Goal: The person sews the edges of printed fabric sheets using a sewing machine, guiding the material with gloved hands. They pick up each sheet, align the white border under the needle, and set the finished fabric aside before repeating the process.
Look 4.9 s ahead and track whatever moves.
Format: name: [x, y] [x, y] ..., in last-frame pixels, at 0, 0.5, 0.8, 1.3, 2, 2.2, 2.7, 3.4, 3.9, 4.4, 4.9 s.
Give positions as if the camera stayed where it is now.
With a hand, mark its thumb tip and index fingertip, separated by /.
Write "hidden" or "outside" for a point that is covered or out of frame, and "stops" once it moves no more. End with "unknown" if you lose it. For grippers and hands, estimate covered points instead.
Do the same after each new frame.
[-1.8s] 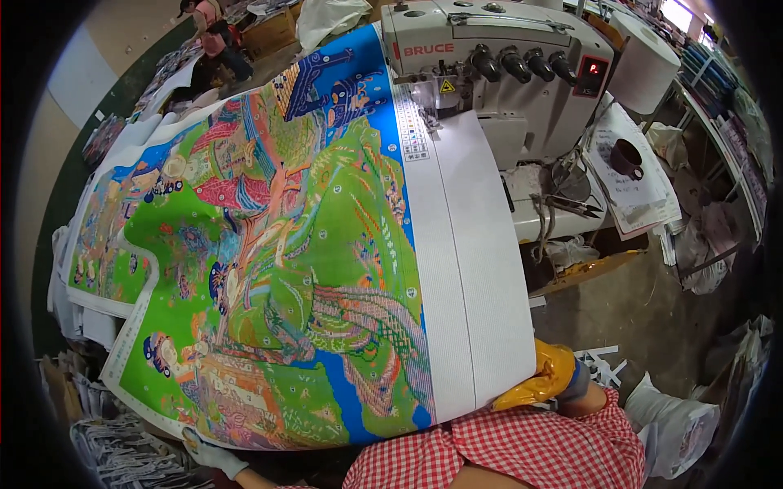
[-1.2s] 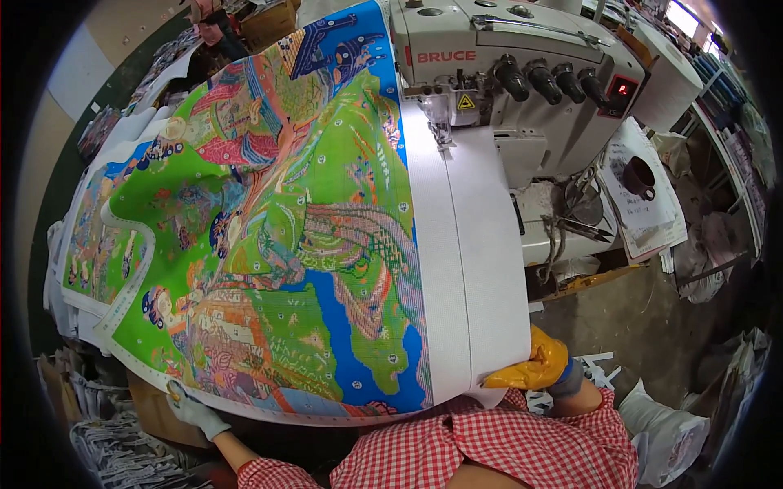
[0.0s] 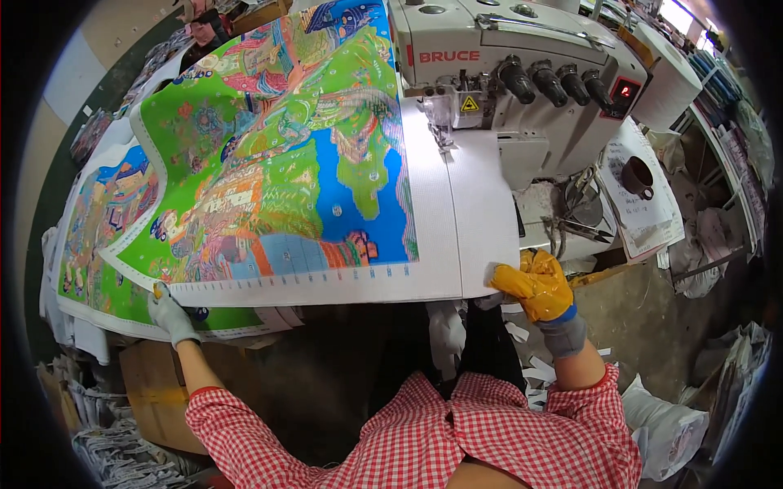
colorful printed fabric sheet: [288, 147] [276, 126] [261, 117] [254, 107] [260, 126] [258, 118] [260, 105] hidden hidden hidden hidden
colorful printed fabric sheet: [108, 220] [108, 220] [108, 220] [108, 220] [108, 220] [108, 220] [108, 220] [108, 220] [141, 232] [135, 234] [134, 237]
white fabric strip: hidden [474, 224] [477, 304] hidden hidden hidden hidden hidden hidden hidden hidden
left hand: [158, 280]/[161, 285] [162, 221]/[165, 226] [177, 215]/[166, 218] [386, 80]/[382, 71] [264, 183]/[260, 176] [345, 123]/[342, 106] [286, 143]/[279, 124] [294, 305]/[259, 280] [253, 328]/[215, 310] [199, 324]/[202, 306] [207, 353]/[205, 346]
right hand: [508, 287]/[500, 274] [522, 321]/[515, 311] [508, 321]/[506, 309] [456, 235]/[459, 225] [463, 236]/[468, 225] [461, 234]/[467, 221] [461, 235]/[462, 222] [459, 234]/[461, 224] [457, 233]/[460, 225] [454, 225]/[460, 218] [448, 205]/[452, 196]

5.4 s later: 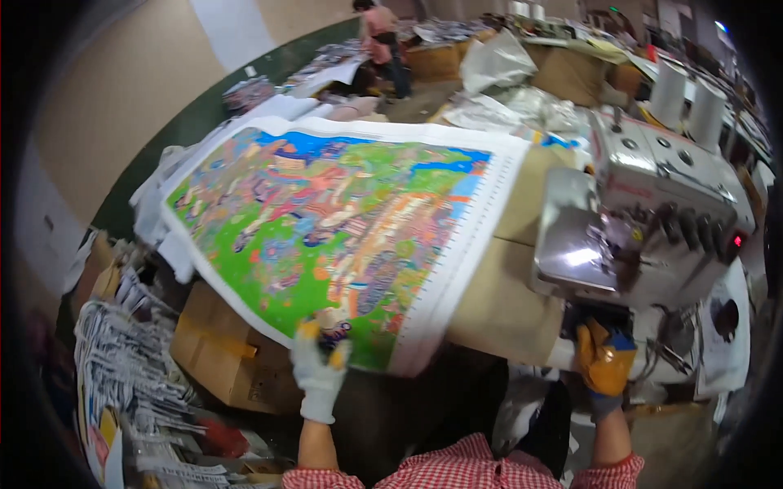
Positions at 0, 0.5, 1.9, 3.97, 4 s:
colorful printed fabric sheet: [312, 214] [334, 214] [394, 176] [343, 185] [343, 185]
small dark thread snips: [672, 357] [672, 357] [672, 357] [568, 368] [568, 371]
left hand: [352, 347]/[324, 325] [431, 328]/[438, 292] [472, 274]/[473, 247] [564, 339]/[572, 311] [565, 340]/[572, 313]
right hand: [592, 332]/[597, 325] [593, 345]/[598, 328] [599, 255]/[605, 247] [588, 320]/[590, 297] [587, 324]/[588, 299]

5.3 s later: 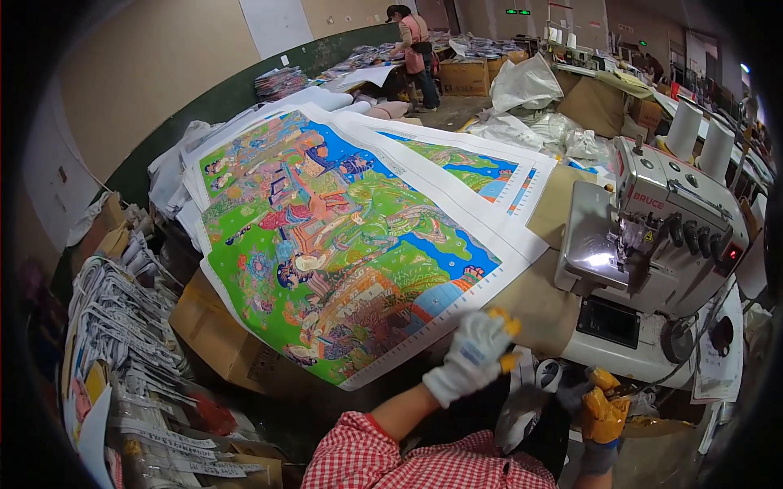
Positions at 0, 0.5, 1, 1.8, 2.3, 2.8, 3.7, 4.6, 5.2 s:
colorful printed fabric sheet: [324, 226] [321, 222] [322, 224] [304, 228] [323, 222] [325, 220] [330, 220] [362, 258] [369, 258]
small dark thread snips: [587, 389] [568, 387] [562, 387] [548, 394] [549, 394] [547, 393] [543, 397] [534, 327] [541, 316]
left hand: [517, 359]/[518, 329] [479, 322]/[490, 283] [473, 313]/[486, 286] [476, 286]/[474, 270] [479, 285]/[477, 268] [478, 285]/[479, 267] [486, 283]/[481, 273] [472, 335]/[489, 320] [478, 335]/[494, 320]
right hand: [585, 396]/[595, 378] [555, 406]/[576, 367] [555, 404]/[566, 379] [538, 410]/[544, 391] [533, 408]/[539, 389] [533, 408]/[538, 387] [533, 412]/[535, 401] [543, 332]/[532, 334] [550, 324]/[542, 323]

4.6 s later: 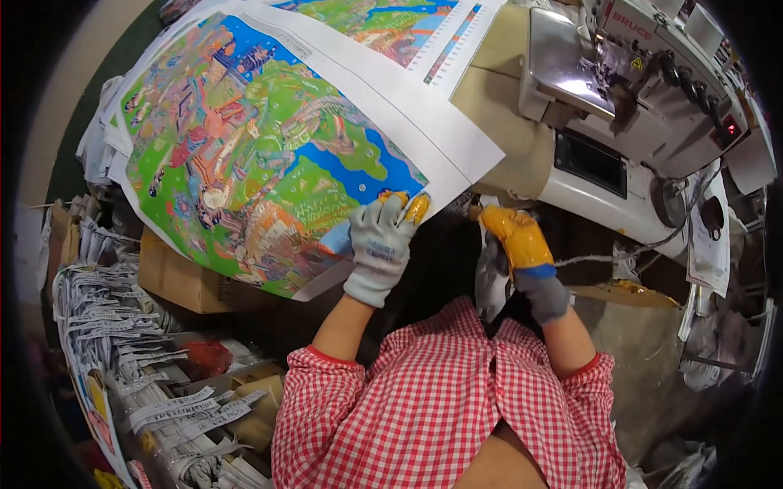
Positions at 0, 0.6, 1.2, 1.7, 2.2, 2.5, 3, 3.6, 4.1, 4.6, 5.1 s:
colorful printed fabric sheet: [245, 147] [252, 145] [251, 144] [255, 141] [258, 140] [256, 131] [226, 127] [229, 109] [222, 105] [232, 99] [208, 88]
small dark thread snips: [480, 205] [492, 193] [485, 184] [486, 180] [484, 178] [550, 210] hidden hidden hidden hidden hidden
left hand: [402, 226]/[420, 203] [410, 225]/[426, 203] [411, 226]/[428, 205] [415, 224]/[435, 203] [415, 224]/[435, 204] [411, 228]/[429, 207] [402, 232]/[415, 204] [400, 227]/[405, 189] [389, 180]/[380, 167] [354, 177]/[335, 166] [236, 172]/[218, 154]
right hand: [498, 216]/[483, 221] [508, 208]/[498, 208] [506, 208]/[493, 189] [502, 205]/[490, 189] [498, 211]/[489, 190] [572, 229]/[568, 211] [637, 198]/[670, 172] [473, 170]/[464, 146] [421, 205]/[415, 176] [381, 224]/[376, 208] [425, 259]/[415, 230]

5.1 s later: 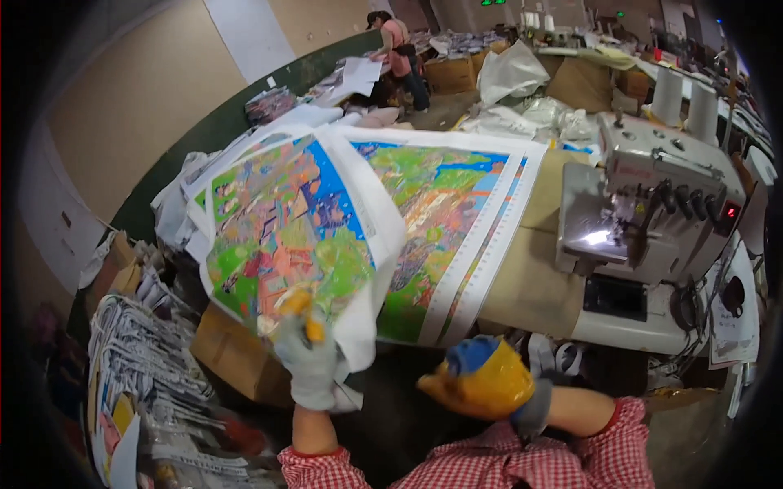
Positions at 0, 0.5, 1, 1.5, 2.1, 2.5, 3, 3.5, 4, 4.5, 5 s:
colorful printed fabric sheet: [294, 244] [295, 291] [298, 282] [292, 277] [294, 267] [280, 262] [311, 272] [315, 274] [311, 274] [323, 268] [317, 267]
white fabric strip: hidden hidden hidden [425, 301] [391, 352] [446, 264] [498, 282] [499, 290] [436, 295] [421, 330] [410, 333]
left hand: [310, 311]/[298, 295] [458, 313]/[450, 287] [414, 325]/[402, 305] [380, 323]/[371, 315] [322, 302]/[318, 295] [309, 228]/[304, 225] [446, 278]/[439, 271] [501, 350]/[508, 335] [453, 334]/[431, 317] [435, 404]/[425, 389] [449, 418]/[468, 401]
right hand: [442, 394]/[438, 372] [473, 359]/[467, 320] [425, 345]/[421, 330] [388, 356]/[381, 344] [415, 408]/[406, 387] [496, 263]/[519, 266] [531, 282]/[532, 272] [531, 289]/[536, 285] [425, 365]/[417, 338] [444, 395]/[438, 377] [461, 387]/[419, 361]

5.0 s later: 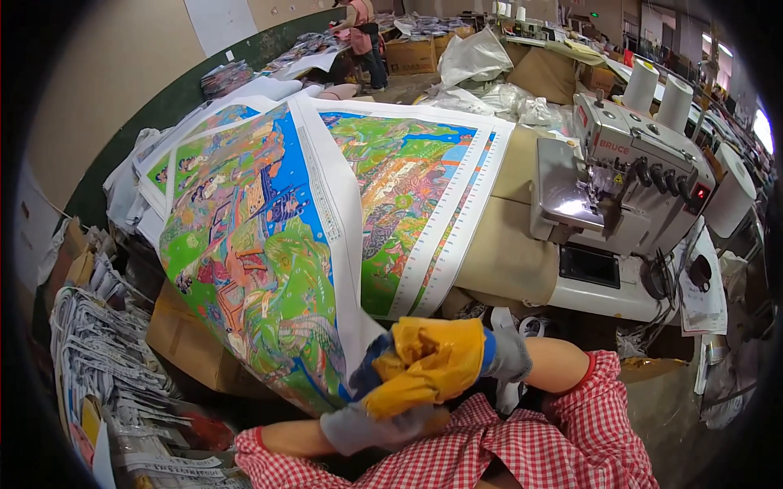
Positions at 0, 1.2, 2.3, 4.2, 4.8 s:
colorful printed fabric sheet: [257, 251] [284, 206] [285, 248] [271, 162] [314, 216]
white fabric strip: [369, 328] [500, 264] hidden hidden hidden
left hand: [416, 407]/[434, 390] [268, 285]/[257, 280] [332, 310]/[320, 315] [174, 93]/[171, 81] [308, 172]/[294, 159]
right hand: [432, 385]/[384, 362] [639, 266]/[629, 287] [453, 288]/[467, 238] [435, 383]/[422, 370] [409, 304]/[405, 267]

